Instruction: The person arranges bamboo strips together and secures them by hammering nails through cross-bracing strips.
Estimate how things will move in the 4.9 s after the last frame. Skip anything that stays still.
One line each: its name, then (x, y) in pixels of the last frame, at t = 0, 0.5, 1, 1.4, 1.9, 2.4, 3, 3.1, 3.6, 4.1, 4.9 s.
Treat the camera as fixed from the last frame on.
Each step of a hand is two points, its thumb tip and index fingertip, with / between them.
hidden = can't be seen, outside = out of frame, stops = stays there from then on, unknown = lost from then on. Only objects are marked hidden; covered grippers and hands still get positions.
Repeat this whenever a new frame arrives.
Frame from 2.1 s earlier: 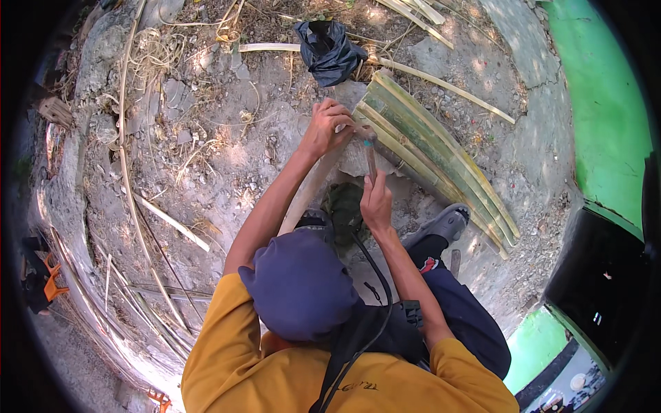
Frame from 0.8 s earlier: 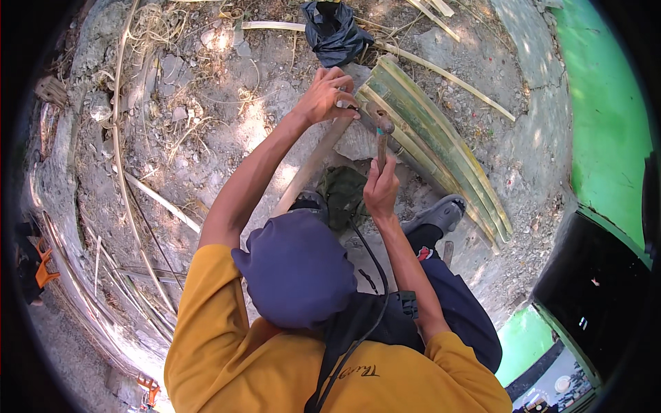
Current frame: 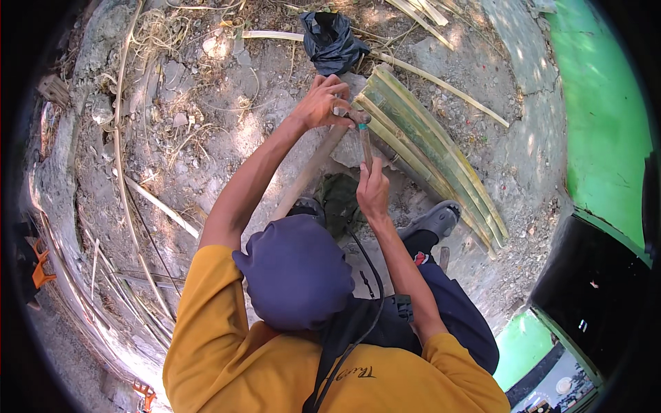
hammer with wooden and teal handle: (366, 145) (376, 150) (371, 145) (381, 151) (375, 145) (368, 145) (366, 147) (370, 148) (369, 141) (376, 141) (370, 146)

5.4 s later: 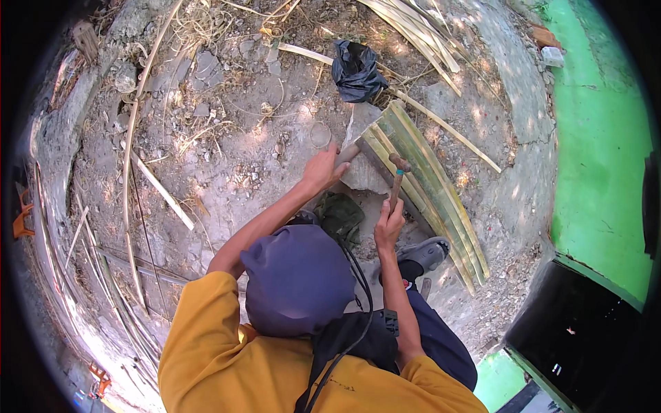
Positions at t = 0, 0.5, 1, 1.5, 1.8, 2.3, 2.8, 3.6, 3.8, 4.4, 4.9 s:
hammer with wooden and teal handle: (396, 188) (397, 180) (380, 171) (359, 167) (357, 168) (365, 155) (360, 164) (360, 136) (369, 155) (389, 161) (362, 159)
bamboo slat panel with cross pole: (426, 188) (411, 183) (409, 182) (406, 178) (405, 179) (402, 176) (407, 177) (405, 173) (410, 174) (412, 176) (410, 182)
left hand: (349, 164)/(335, 150) (324, 155)/(315, 148) (338, 150)/(322, 144) (350, 150)/(324, 137) (337, 161)/(315, 152) (326, 161)/(310, 156) stops
right hand: (388, 197)/(389, 198) (388, 189)/(388, 191) (373, 183)/(374, 183) (359, 178)/(361, 174) (358, 180)/(361, 174) (369, 171)/(373, 163) (366, 177)/(371, 170) (361, 156)/(365, 153) (371, 166)/(375, 162) (368, 160)/(373, 157) (363, 171)/(368, 168)

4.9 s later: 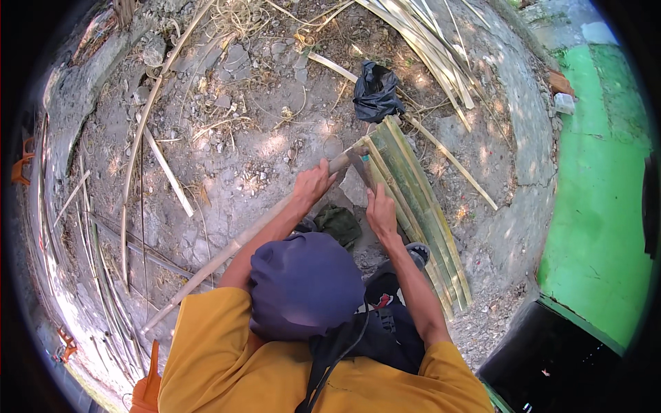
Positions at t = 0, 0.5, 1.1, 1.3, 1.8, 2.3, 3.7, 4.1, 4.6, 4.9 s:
hammer with wooden and teal handle: (370, 174) (370, 174) (363, 168) (394, 163) (440, 180) (429, 182) stops
left hand: (335, 171)/(321, 163) (334, 169)/(321, 161) (334, 168)/(320, 161) (337, 168)/(321, 159) (351, 147)/(339, 141) (351, 144)/(347, 144) (353, 142)/(349, 147) stops
right hand: (369, 186)/(374, 184) (363, 186)/(369, 183) (367, 183)/(373, 182) (389, 175)/(394, 178) (431, 188)/(429, 191) (424, 190)/(422, 195) (429, 190)/(435, 191) stops

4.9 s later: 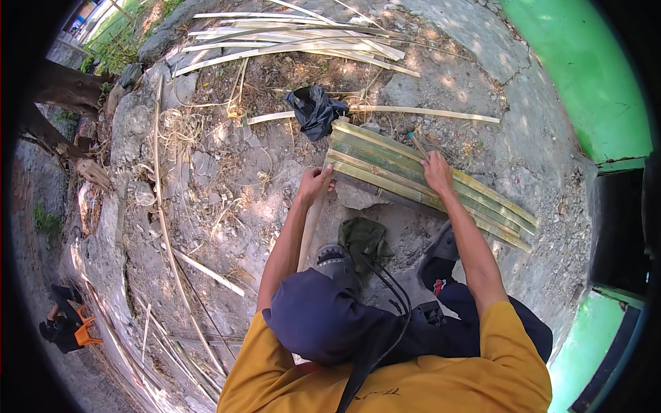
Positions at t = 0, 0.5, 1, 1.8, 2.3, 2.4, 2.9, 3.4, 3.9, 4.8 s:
hammer with wooden and teal handle: (422, 150) (423, 150) (421, 149) (421, 137) (417, 135) (433, 136) (504, 164) (482, 228) (415, 224) (446, 242)
bamboo slat panel with cross pole: (419, 178) (421, 178) (420, 178) (417, 166) stops
left hand: (331, 160)/(333, 171) (332, 161)/(333, 172) (329, 166)/(331, 170) (324, 161)/(322, 164) (314, 155)/(308, 156) (315, 153)/(313, 155) outside (354, 250)/(342, 257) (285, 198)/(281, 196) (316, 216)/(315, 189)
right hand: (422, 158)/(429, 154) (422, 158)/(429, 155) (422, 159)/(429, 155) (422, 145)/(429, 142) (425, 144)/(430, 139) (437, 145)/(440, 138) (519, 168)/(516, 160) (490, 237)/(493, 228) (423, 229)/(419, 220) (465, 250)/(472, 231)

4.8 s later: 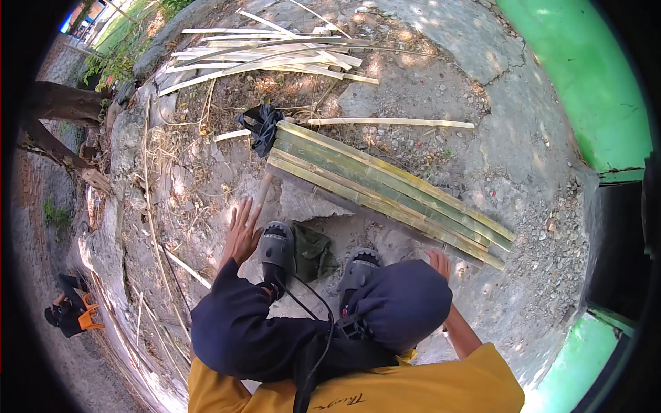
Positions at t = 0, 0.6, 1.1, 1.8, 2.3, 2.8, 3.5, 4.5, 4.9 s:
hammer with wooden and teal handle: (400, 265) (422, 280) stops
dark bamboo strip: hidden hidden hidden (241, 58) (241, 58) (243, 57) (270, 113) (363, 224) (373, 226)
right hand: (420, 268)/(428, 249) (389, 204)/(397, 182) (368, 212)/(376, 184) (370, 182)/(371, 157) (308, 66)/(303, 52) (303, 62)/(302, 59) (395, 147)/(403, 146) (462, 272)/(471, 270) (472, 273)/(485, 271)

